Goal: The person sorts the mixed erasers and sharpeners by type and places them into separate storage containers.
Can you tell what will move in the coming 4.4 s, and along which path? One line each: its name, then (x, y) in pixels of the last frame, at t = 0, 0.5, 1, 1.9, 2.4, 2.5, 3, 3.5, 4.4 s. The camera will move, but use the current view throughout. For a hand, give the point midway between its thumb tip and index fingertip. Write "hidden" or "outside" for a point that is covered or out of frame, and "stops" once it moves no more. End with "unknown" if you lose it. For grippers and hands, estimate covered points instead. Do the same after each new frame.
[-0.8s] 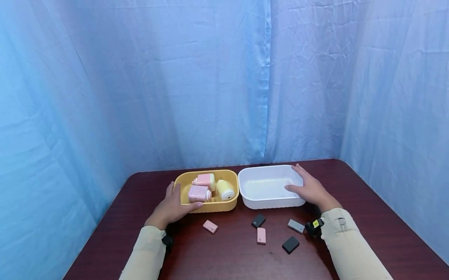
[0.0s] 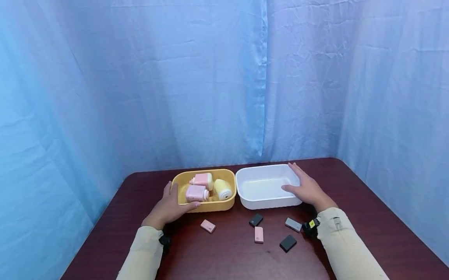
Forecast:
left hand: (192, 191) (192, 190) (197, 188) (206, 208) (210, 216) (210, 218) (209, 221) (209, 225) (212, 228)

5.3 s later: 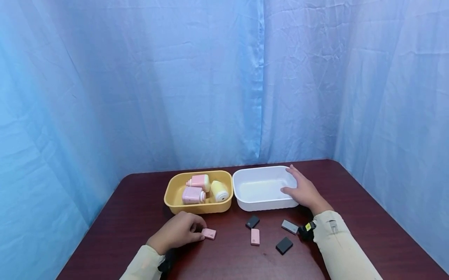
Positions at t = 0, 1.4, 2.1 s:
pink eraser: (209, 233) (227, 211) hidden
left hand: (209, 232) (226, 211) unknown

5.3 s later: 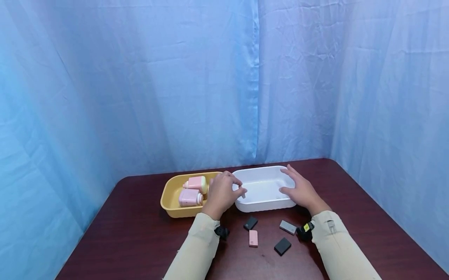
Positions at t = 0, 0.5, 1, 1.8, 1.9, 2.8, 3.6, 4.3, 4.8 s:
left hand: (248, 188) (248, 191) (248, 189) (252, 194) (252, 194) (253, 212) (257, 225) (259, 230) (259, 235)

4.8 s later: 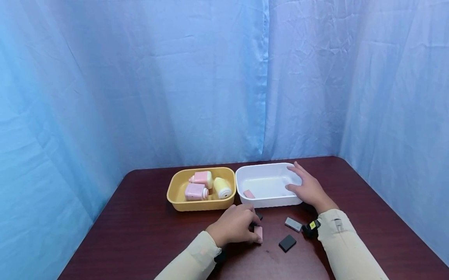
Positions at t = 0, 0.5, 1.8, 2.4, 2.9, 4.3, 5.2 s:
pink eraser: (259, 234) (258, 234) (259, 234) (260, 231) (262, 228) (262, 215) (261, 209)
left hand: (264, 231) (263, 234) (261, 233) (263, 231) (264, 227) (264, 216) (264, 209)

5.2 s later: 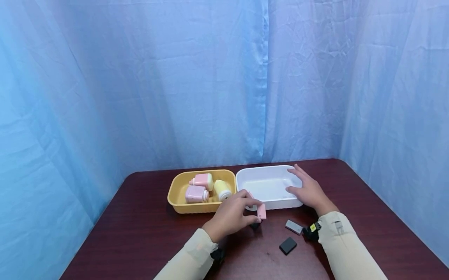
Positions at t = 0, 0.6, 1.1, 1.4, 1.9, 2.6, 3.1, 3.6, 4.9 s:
pink eraser: (262, 211) (264, 200) (263, 185) (257, 175) (254, 174) (253, 178) (255, 181) (254, 184) (253, 186)
left hand: (264, 211) (267, 199) (265, 186) (260, 176) (256, 174) (257, 179) (258, 181) stops

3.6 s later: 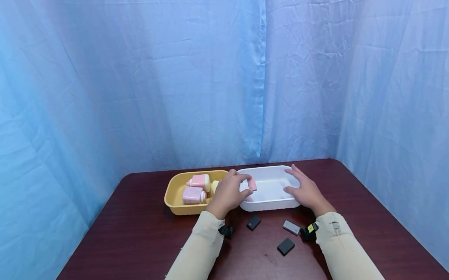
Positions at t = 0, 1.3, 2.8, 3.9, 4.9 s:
left hand: (255, 184) (255, 185) (254, 187) (260, 190) (279, 203)

